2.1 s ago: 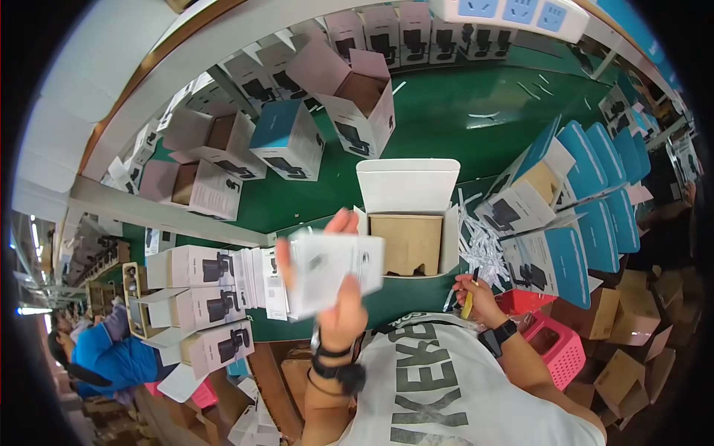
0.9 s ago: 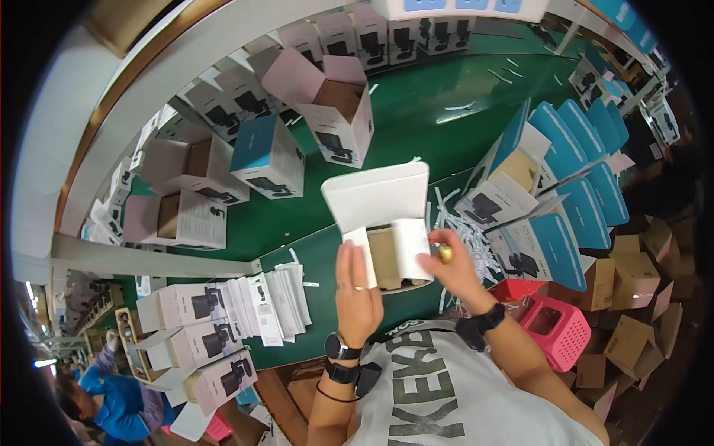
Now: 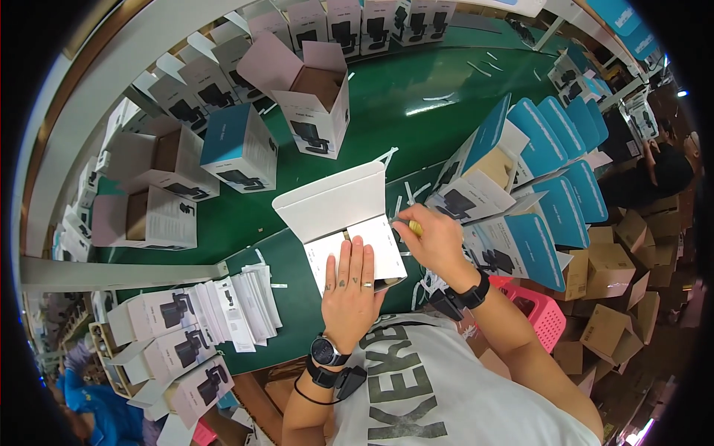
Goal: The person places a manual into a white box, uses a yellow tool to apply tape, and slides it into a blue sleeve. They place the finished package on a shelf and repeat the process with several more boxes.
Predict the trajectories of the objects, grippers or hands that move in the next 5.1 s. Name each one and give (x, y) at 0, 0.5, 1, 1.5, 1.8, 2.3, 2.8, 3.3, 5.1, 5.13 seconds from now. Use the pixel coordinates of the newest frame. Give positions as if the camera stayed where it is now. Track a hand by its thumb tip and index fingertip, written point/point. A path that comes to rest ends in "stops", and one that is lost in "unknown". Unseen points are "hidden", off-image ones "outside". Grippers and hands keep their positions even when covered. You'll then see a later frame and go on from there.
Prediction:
white product box with blue lid: (352, 260) (347, 256) (323, 263) (323, 268) (322, 277) (354, 280) (363, 265) (371, 243) (344, 95) (344, 95)
white product box with blue lid: (315, 108) (315, 108) (315, 108) (315, 108) (315, 108) (315, 108) (315, 108) (315, 108) (363, 228) (359, 239)
yellow utility knife: (412, 225) (444, 226) (324, 241) (319, 258) (440, 228) (432, 270) (421, 281) (401, 290) (442, 241) (431, 241)
right hand: (398, 227)/(406, 218) (429, 233)/(437, 218) (327, 246)/(322, 235) (322, 266)/(316, 252) (439, 227)/(441, 202) (404, 289)/(399, 256) (402, 282)/(399, 261) (393, 285)/(384, 271) (418, 253)/(426, 233) (413, 252)/(420, 233)

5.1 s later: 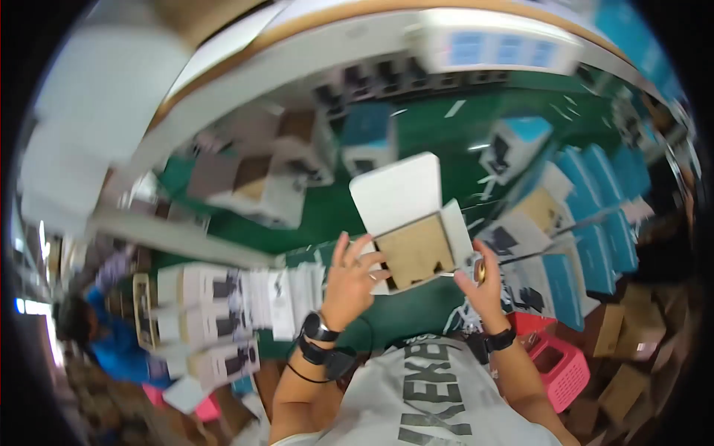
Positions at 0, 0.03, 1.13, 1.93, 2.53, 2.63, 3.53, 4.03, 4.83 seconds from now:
white product box with blue lid: (413, 248) (411, 255) (415, 236) (405, 241) (402, 272) (403, 272) (398, 272) (396, 272) (393, 274)
yellow utility knife: (480, 271) (471, 270) (499, 306) (457, 228) (438, 259) (450, 253) (451, 266) (479, 254) (395, 268)
left hand: (368, 278)/(390, 266) (365, 283)/(381, 267) (321, 284)/(259, 232) (398, 283)/(361, 243) (413, 307)/(408, 265) (413, 307)/(409, 267) unknown
right hand: (457, 279)/(467, 262) (454, 277)/(462, 262) (482, 308)/(473, 307) (442, 231)/(440, 227) (438, 271)/(443, 259) (443, 258)/(445, 248) (441, 266)/(443, 258) (466, 264)/(476, 244) (395, 269)/(395, 259)

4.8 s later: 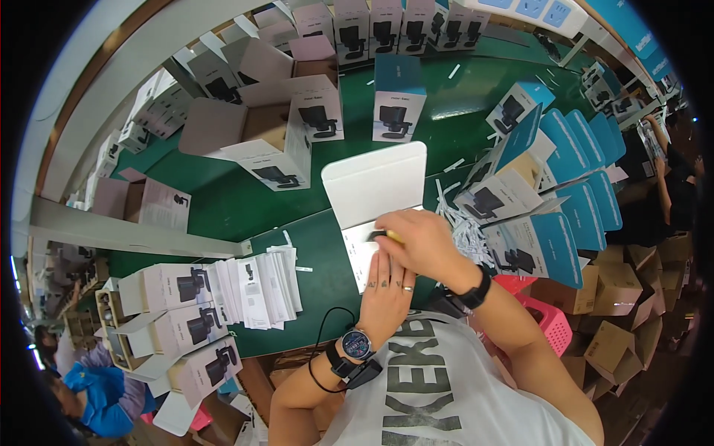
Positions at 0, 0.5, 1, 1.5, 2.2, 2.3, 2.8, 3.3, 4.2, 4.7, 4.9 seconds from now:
white product box with blue lid: (385, 243) (389, 232) (386, 245) (385, 255) (388, 252) (388, 253) (391, 255) (385, 244) (388, 245) (369, 234) (273, 207)
yellow utility knife: (387, 235) (353, 252) (468, 195) (443, 275) (375, 241) (382, 245) (501, 248) (443, 287) (433, 285) (436, 254) (419, 143)
left hand: (403, 285)/(405, 256) (402, 297)/(406, 271) (400, 293)/(407, 257) (380, 292)/(372, 267) (382, 289)/(378, 265) (382, 289)/(378, 264) (382, 291)/(359, 249) (380, 285)/(359, 257) (403, 281)/(400, 235) (362, 271)/(362, 216) (283, 233)/(252, 189)
right hand: (387, 237)/(387, 225) (354, 259)/(353, 246) (446, 198)/(443, 180) (425, 284)/(422, 261) (366, 271)/(357, 268) (374, 275)/(364, 271) (470, 260)/(473, 235) (427, 276)/(431, 261) (424, 275)/(420, 260) (421, 245)/(417, 234) (411, 140)/(411, 124)

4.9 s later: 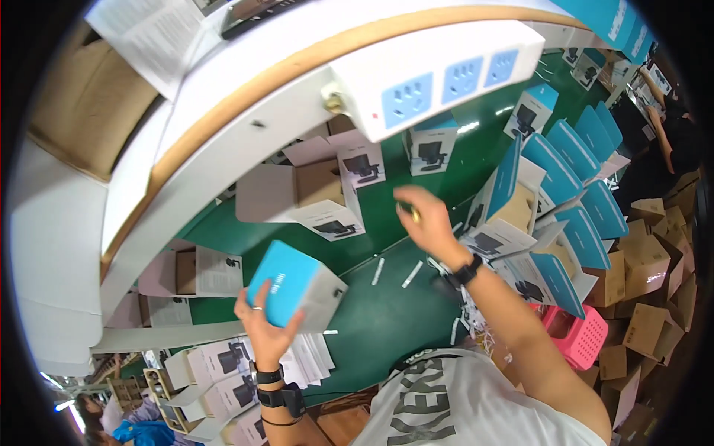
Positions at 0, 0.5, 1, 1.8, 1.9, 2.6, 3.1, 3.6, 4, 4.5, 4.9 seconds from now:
white product box with blue lid: (295, 290) (264, 250) (275, 234) (275, 234) (275, 234) (275, 234) (275, 234) (275, 234) (275, 234) hidden hidden
white product box with blue lid: (359, 158) (372, 175) (397, 274) (412, 299) (414, 305) (430, 309) (529, 381) (558, 358) (554, 351) outside outside
white product box with blue lid: (326, 198) (326, 198) (326, 198) (326, 198) (326, 198) (358, 211) (360, 210) (366, 262) (417, 320) (477, 363) (536, 409)
yellow utility knife: (411, 211) (404, 172) (441, 280) (433, 344) (435, 346) (452, 299) hidden hidden hidden hidden hidden
left hand: (307, 314)/(273, 282) (266, 276)/(241, 268) (279, 368)/(254, 365) (334, 280)/(322, 261) (348, 294)/(339, 276) (325, 213)/(340, 211) (320, 203)/(330, 199) (314, 276)/(316, 256) (359, 322)/(367, 309) (456, 349)/(458, 330) (540, 398)/(539, 388)
right hand: (403, 209)/(400, 195) (390, 169)/(393, 163) (423, 277)/(425, 275) (420, 350)/(419, 341) (435, 349)/(435, 341) (442, 309)/(447, 300) (541, 393)/(539, 386) (555, 376)/(548, 375) (550, 368)/(545, 366) outside outside

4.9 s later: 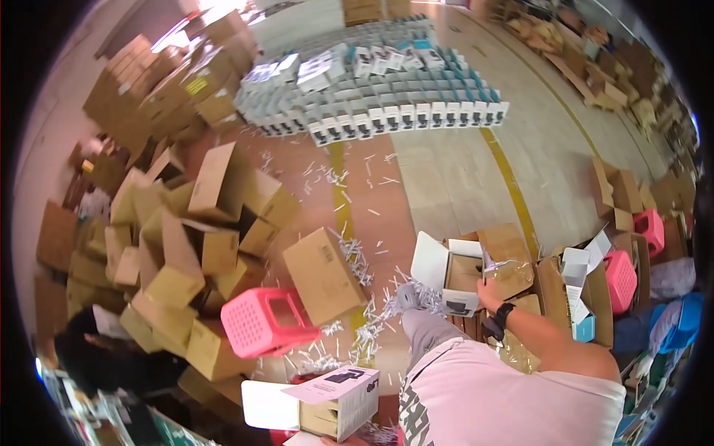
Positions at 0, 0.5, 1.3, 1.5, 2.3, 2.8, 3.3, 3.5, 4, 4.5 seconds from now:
white product box with blue lid: (462, 277) (466, 222) (454, 130) (459, 132) (523, 100) (500, 91) (490, 79) stops
white product box with blue lid: (334, 404) (350, 227) (353, 97) (354, 99) (432, 88) (458, 105) (460, 85) (475, 77) (509, 96) (502, 99)
yellow utility knife: hidden hidden hidden (462, 152) hidden hidden hidden (507, 66) hidden hidden
left hand: (331, 432)/(327, 425) (314, 242)/(327, 237) (334, 98)/(342, 104) (336, 96)/(342, 102) (425, 80)/(421, 85) (450, 90)/(444, 92) (456, 75)/(450, 76) (473, 72)/(468, 72) (507, 94)/(501, 95) (492, 96)/(489, 97)
right hand: (478, 280)/(480, 284) (479, 233)/(477, 242) (469, 139)/(467, 142) (472, 140)/(470, 144) (529, 103)/(530, 109) (507, 91)/(509, 95) (492, 76)/(491, 78) (500, 64)/(499, 66) (523, 121)/(522, 122) (497, 131)/(494, 135)

